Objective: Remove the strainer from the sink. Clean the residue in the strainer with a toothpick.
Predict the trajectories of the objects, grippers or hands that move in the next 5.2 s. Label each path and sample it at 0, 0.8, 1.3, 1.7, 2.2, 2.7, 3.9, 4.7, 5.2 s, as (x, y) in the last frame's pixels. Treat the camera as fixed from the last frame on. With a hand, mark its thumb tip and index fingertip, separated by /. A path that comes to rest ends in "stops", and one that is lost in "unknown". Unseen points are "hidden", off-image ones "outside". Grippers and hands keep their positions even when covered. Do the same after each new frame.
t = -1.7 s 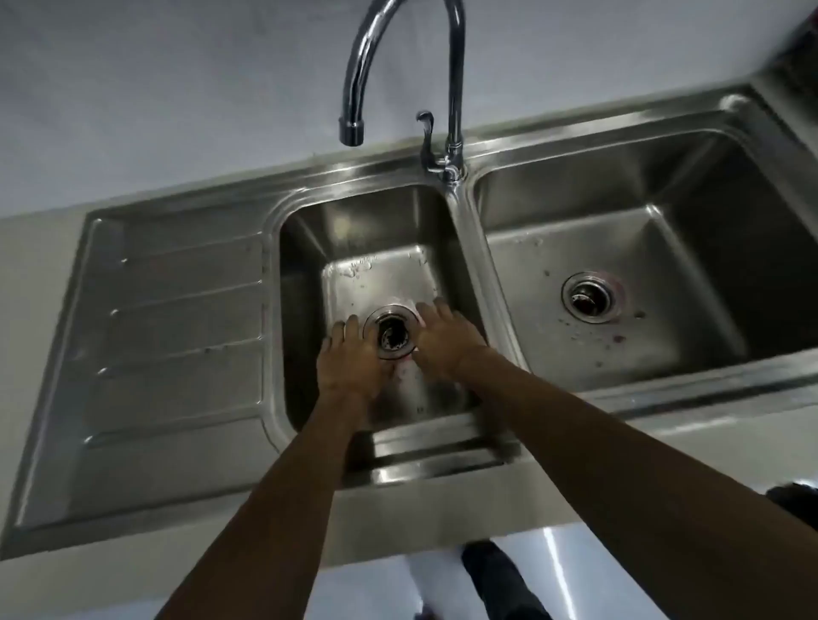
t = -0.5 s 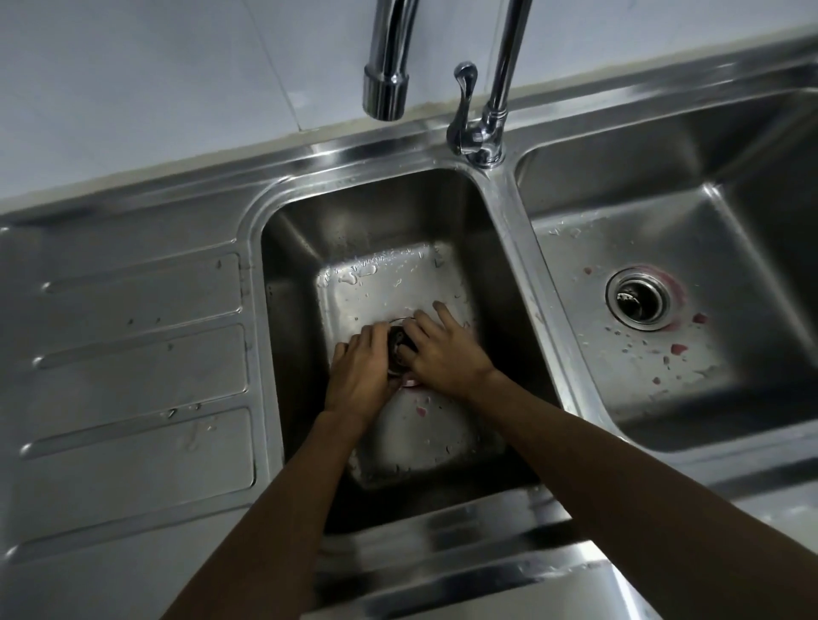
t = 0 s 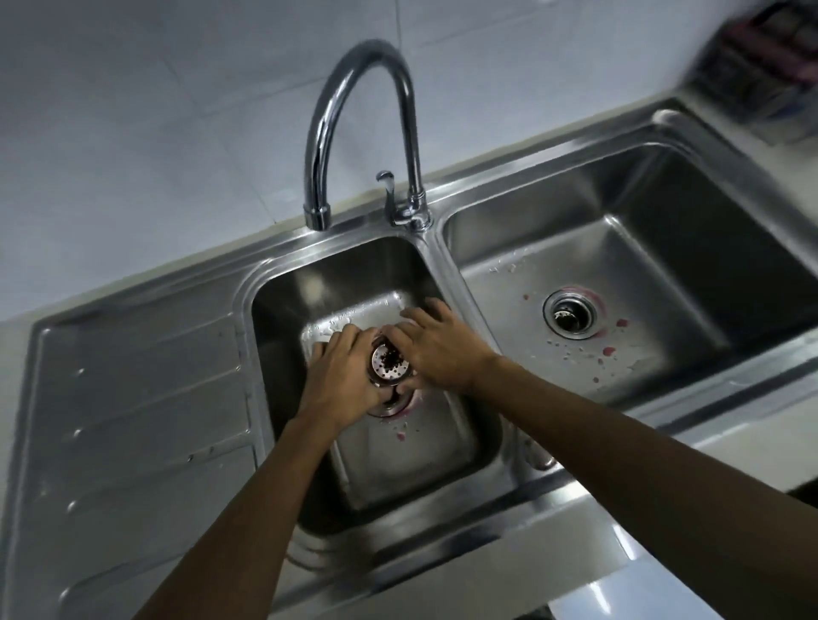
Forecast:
metal sink strainer cup: (389, 362) (616, 339) (599, 358) (597, 359) stops
left hand: (401, 390)/(377, 330) (642, 355)/(620, 305) (633, 363)/(599, 322) (629, 369)/(594, 325) (578, 324)/(570, 304) (582, 335)/(571, 317) (618, 311)/(593, 245) outside/(806, 140) outside/(803, 163)
right hand: (398, 388)/(394, 325) (632, 357)/(628, 305) (627, 352)/(612, 319) (629, 367)/(610, 317) (597, 325)/(578, 299) (605, 328)/(599, 320) (609, 312)/(599, 264) outside outside

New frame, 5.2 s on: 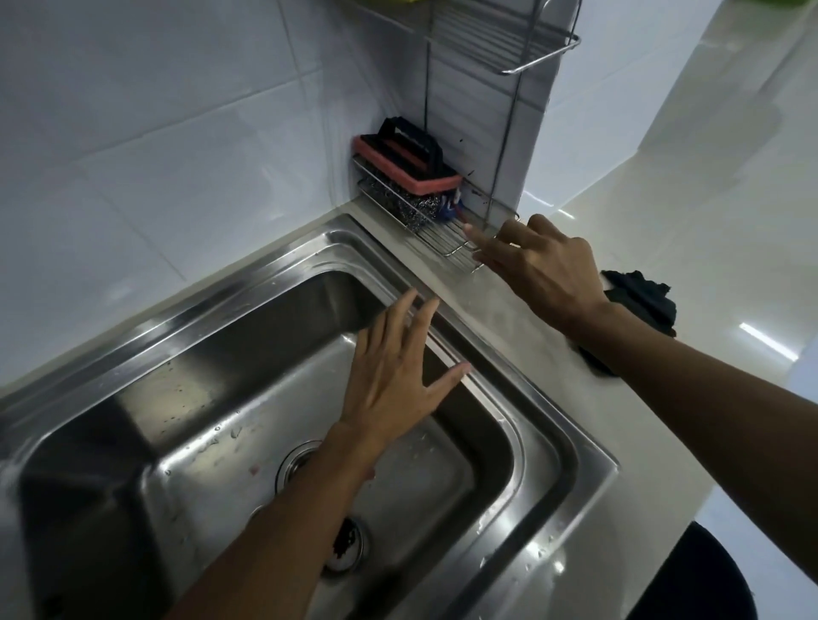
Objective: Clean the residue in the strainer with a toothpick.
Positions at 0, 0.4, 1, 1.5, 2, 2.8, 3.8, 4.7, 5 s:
metal sink strainer cup: (344, 545) (344, 545) (348, 517) (505, 453) (778, 554) (664, 609) (663, 593) (647, 583) (653, 591)
red toothpick: (468, 235) (408, 333) (387, 477) (686, 507) outside outside outside outside outside
left hand: (466, 364)/(430, 297) (368, 528)/(349, 440) (353, 563)/(339, 486) (546, 530)/(531, 416) outside outside/(696, 605) outside/(693, 586) outside/(679, 579) outside/(686, 591)
right hand: (485, 258)/(476, 222) (445, 368)/(440, 339) (417, 486)/(413, 461) (750, 526)/(716, 498) outside outside outside outside outside

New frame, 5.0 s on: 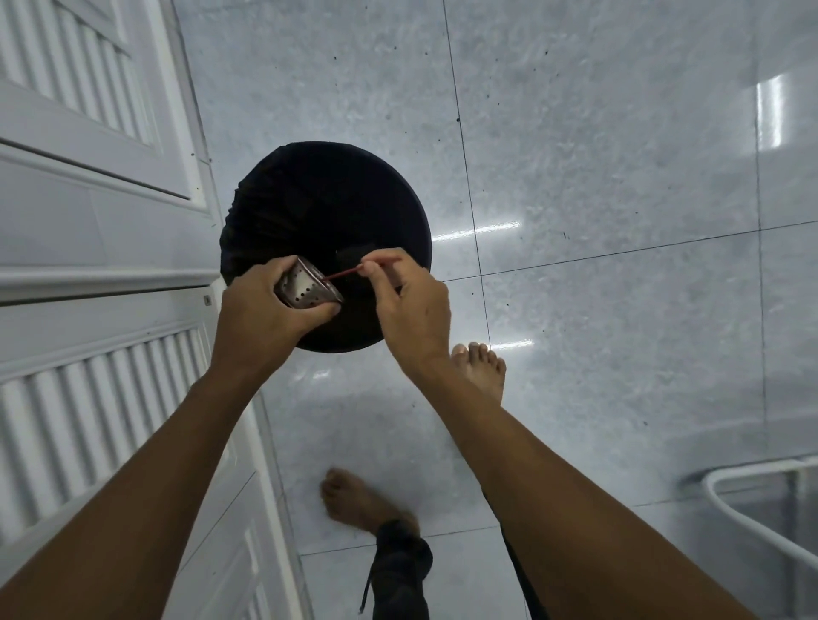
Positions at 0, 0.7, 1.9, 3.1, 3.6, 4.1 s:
red toothpick: (345, 272) (343, 287) (353, 266) (339, 271) (346, 284) (363, 262)
left hand: (336, 306)/(299, 261) (337, 307)/(299, 262) (342, 298)/(301, 256) (333, 296)/(288, 267) (332, 301)/(294, 286) (336, 315)/(282, 269)
right hand: (370, 262)/(366, 259) (358, 278)/(354, 273) (375, 256)/(373, 254) (369, 261)/(365, 260) (365, 275)/(363, 275) (397, 253)/(394, 251)

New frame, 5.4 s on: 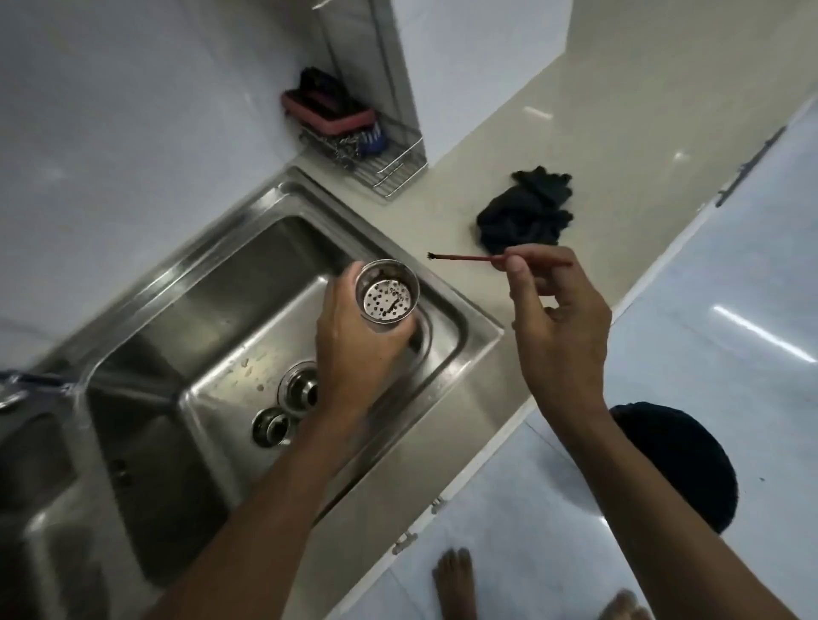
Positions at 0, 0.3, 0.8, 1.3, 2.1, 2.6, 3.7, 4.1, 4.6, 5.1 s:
metal sink strainer cup: (386, 293) (309, 369) (314, 392) (307, 395) (307, 395) hidden hidden hidden hidden hidden
metal sink strainer cup: (271, 427) (271, 427) (271, 427) (273, 433) (405, 308) (741, 350) (669, 468) (665, 467) (662, 464) (666, 470)
red toothpick: (465, 257) (343, 325) (312, 349) (278, 358) (452, 295) outside (701, 489) (698, 492) (692, 484) (689, 485)
left hand: (413, 314)/(364, 267) (340, 384)/(300, 356) (342, 406)/(309, 382) (292, 455)/(259, 416) (429, 343)/(389, 278) (771, 385)/(729, 307) (668, 489)/(665, 448) (662, 488)/(665, 447) (664, 487)/(660, 446) (664, 491)/(666, 451)
right hand: (519, 260)/(515, 253) (364, 314)/(364, 306) (321, 335)/(329, 328) (287, 342)/(292, 338) (494, 283)/(491, 280) outside (720, 497)/(715, 492) (715, 498)/(709, 492) (710, 498)/(708, 492) (703, 499)/(699, 492)

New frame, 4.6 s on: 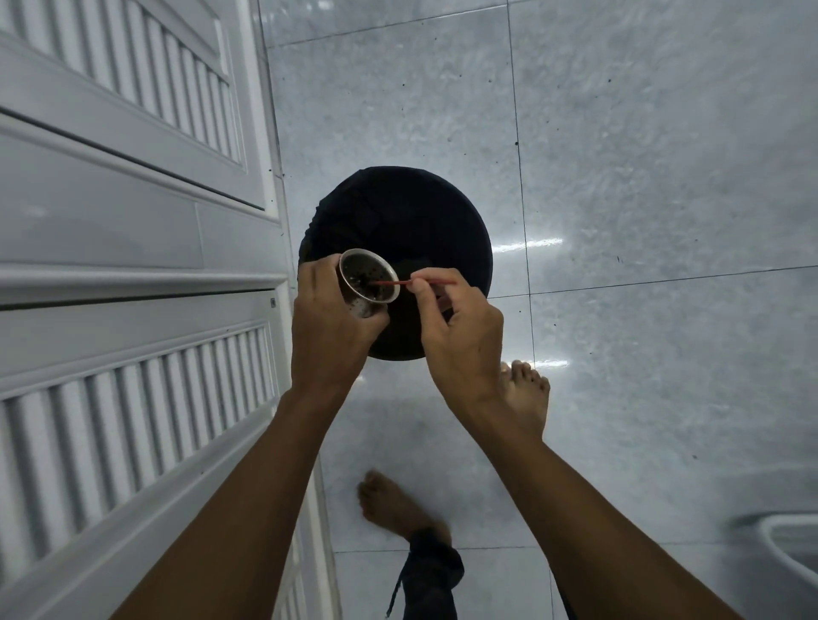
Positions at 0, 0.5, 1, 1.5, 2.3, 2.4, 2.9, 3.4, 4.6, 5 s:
metal sink strainer cup: (367, 279) (379, 280) (359, 291) (362, 301) (386, 297) (385, 298) (369, 294) (377, 303) (377, 290) (376, 296)
red toothpick: (394, 283) (394, 287) (397, 285) (399, 304) (411, 298) (421, 285) (427, 284) (426, 291) (412, 288) (420, 286)
left hand: (388, 306)/(344, 260) (395, 309)/(356, 258) (376, 317)/(338, 269) (383, 323)/(344, 278) (398, 321)/(364, 275) (397, 322)/(364, 277) (384, 321)/(351, 274) (390, 329)/(359, 281) (389, 317)/(357, 268) (390, 322)/(356, 275)
right hand: (422, 282)/(419, 271) (416, 291)/(414, 280) (422, 285)/(420, 274) (416, 302)/(412, 292) (425, 295)/(420, 286) (445, 282)/(440, 275) (454, 280)/(450, 275) (452, 283)/(448, 279) (437, 283)/(433, 276) (446, 281)/(442, 277)

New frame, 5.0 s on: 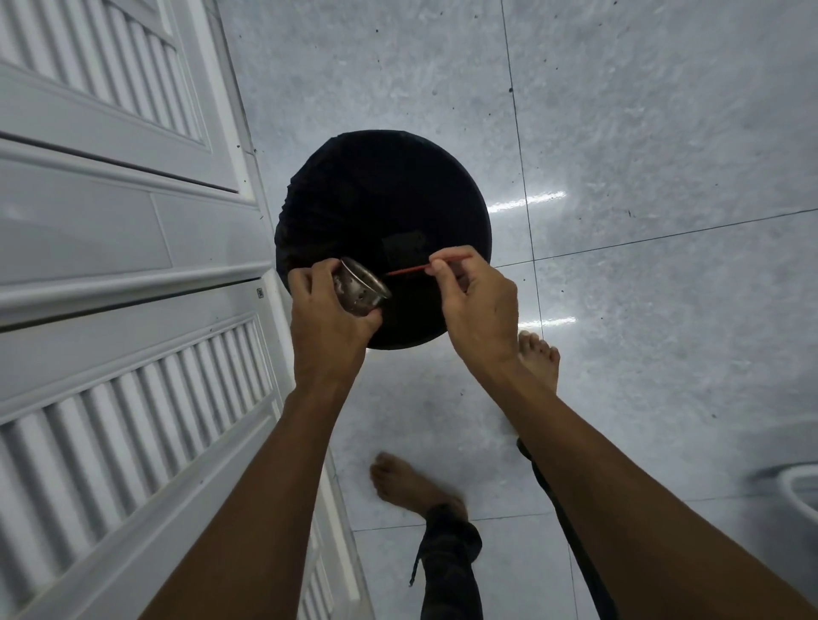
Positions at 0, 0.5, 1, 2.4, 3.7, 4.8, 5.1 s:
metal sink strainer cup: (360, 286) (365, 290) outside outside outside stops
red toothpick: (410, 268) (436, 260) hidden outside hidden hidden hidden
left hand: (382, 310)/(338, 261) (393, 313)/(342, 278) unknown
right hand: (439, 260)/(435, 256) (466, 250)/(463, 244) unknown

